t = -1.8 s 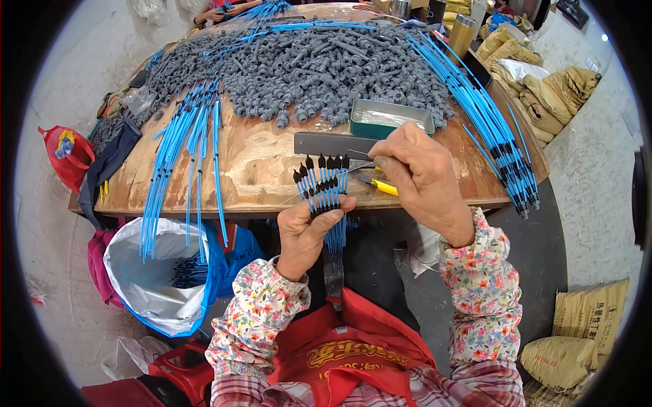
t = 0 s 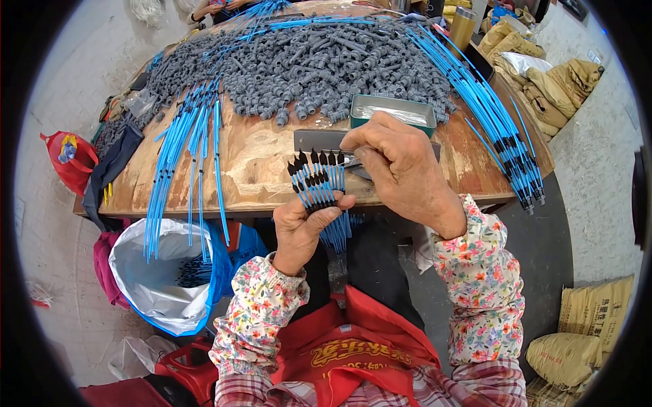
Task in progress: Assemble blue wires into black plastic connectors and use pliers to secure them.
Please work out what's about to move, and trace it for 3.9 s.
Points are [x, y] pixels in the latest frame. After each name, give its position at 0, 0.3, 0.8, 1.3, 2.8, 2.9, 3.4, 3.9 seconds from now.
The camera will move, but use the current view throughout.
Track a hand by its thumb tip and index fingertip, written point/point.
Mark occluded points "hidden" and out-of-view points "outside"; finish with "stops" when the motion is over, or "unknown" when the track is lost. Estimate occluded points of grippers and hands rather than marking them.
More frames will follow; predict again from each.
thin metal wire pin: [344, 151] [341, 151] [334, 152] [332, 152] [320, 155] [321, 155] [313, 156] [309, 154]
right hand: [363, 148]/[356, 143] [362, 145]/[352, 139] [353, 152]/[341, 143] [347, 152]/[333, 146] [331, 160]/[312, 151] [332, 159]/[316, 152] [331, 158]/[320, 153] [324, 154]/[305, 147]

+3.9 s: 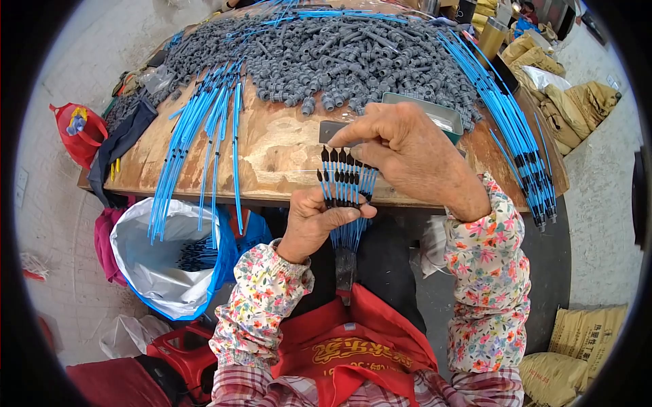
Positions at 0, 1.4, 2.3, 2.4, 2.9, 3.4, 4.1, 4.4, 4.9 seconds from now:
bundle of blue ribs with black connectors: [344, 201] [345, 202] [351, 201] [349, 201] [354, 204] [370, 196] [371, 192] [370, 211] [390, 226]
thin metal wire pin: [342, 148] [341, 150] [355, 141] [352, 140] [360, 141] [382, 122] [383, 110] [384, 103] hidden
left hand: [355, 211]/[362, 199] [357, 213]/[364, 202] [357, 202]/[364, 190] [356, 201]/[364, 190] [365, 210]/[373, 189] [371, 232]/[378, 240] [372, 228]/[380, 227] [322, 210]/[326, 198] [354, 193]/[408, 216]
right hand: [358, 149]/[339, 139] [338, 138]/[337, 120] [359, 190]/[352, 158] [349, 184]/[344, 155] [333, 184]/[334, 165] [355, 159]/[355, 148] [358, 157]/[361, 149] [357, 155]/[361, 155] [384, 163]/[377, 147]

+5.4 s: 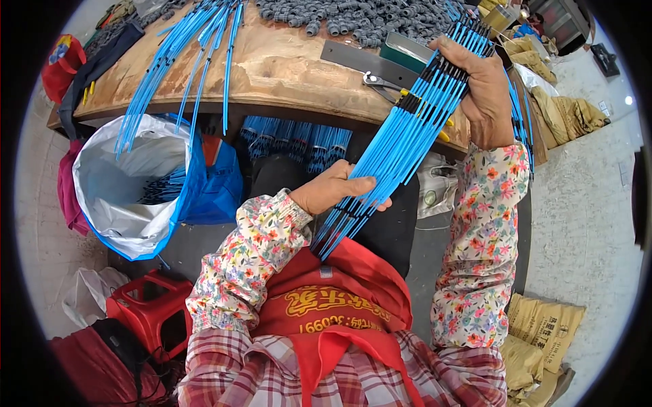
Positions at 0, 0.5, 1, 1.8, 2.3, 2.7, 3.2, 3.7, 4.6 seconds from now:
bundle of blue ribs with black connectors: [403, 137] [401, 129] [379, 173] [317, 299] stops
left hand: [364, 164]/[390, 186] [344, 113]/[401, 151] [321, 130]/[370, 152] [321, 292]/[344, 263] [322, 288]/[345, 262] [320, 295]/[349, 272] [324, 291]/[347, 271] [323, 260]/[332, 253] [322, 258]/[329, 255]
right hand: [444, 39]/[436, 39] [439, 23]/[427, 17] [353, 181]/[358, 155] [336, 321]/[323, 302] [345, 221]/[334, 217] [313, 228]/[295, 218] [302, 234]/[296, 225] [305, 233]/[302, 230] [301, 232]/[296, 221]

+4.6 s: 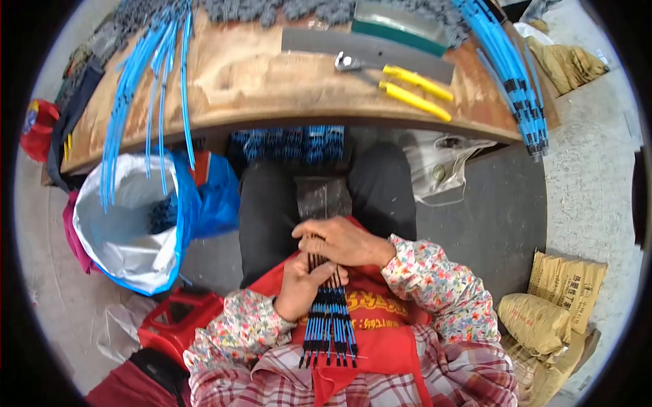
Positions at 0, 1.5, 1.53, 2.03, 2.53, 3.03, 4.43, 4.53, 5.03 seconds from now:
thin metal wire pin: hidden [399, 23] [400, 23] [370, 81] [334, 236] [330, 236] [327, 237] stops
right hand: [304, 242]/[297, 230] [407, 27]/[405, 28] [407, 27]/[406, 28] [384, 96]/[382, 97] [350, 238]/[346, 235] [349, 239]/[342, 232] [351, 236]/[335, 231] [354, 233]/[335, 229] [347, 238]/[327, 236]

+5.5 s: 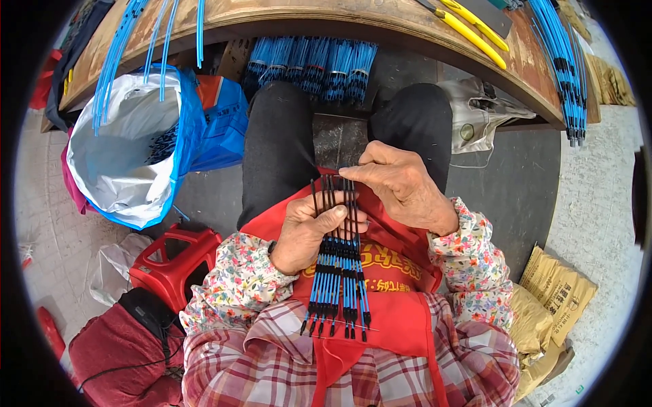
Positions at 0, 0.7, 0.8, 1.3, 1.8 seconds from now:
left hand: [341, 204]/[354, 195] [341, 202]/[357, 196] [337, 200]/[359, 196] [324, 195]/[360, 202] [338, 199]/[366, 209]
right hand: [370, 179]/[346, 171] [366, 176]/[346, 171] [364, 174]/[345, 171] [353, 178]/[337, 175] [348, 179]/[332, 164]

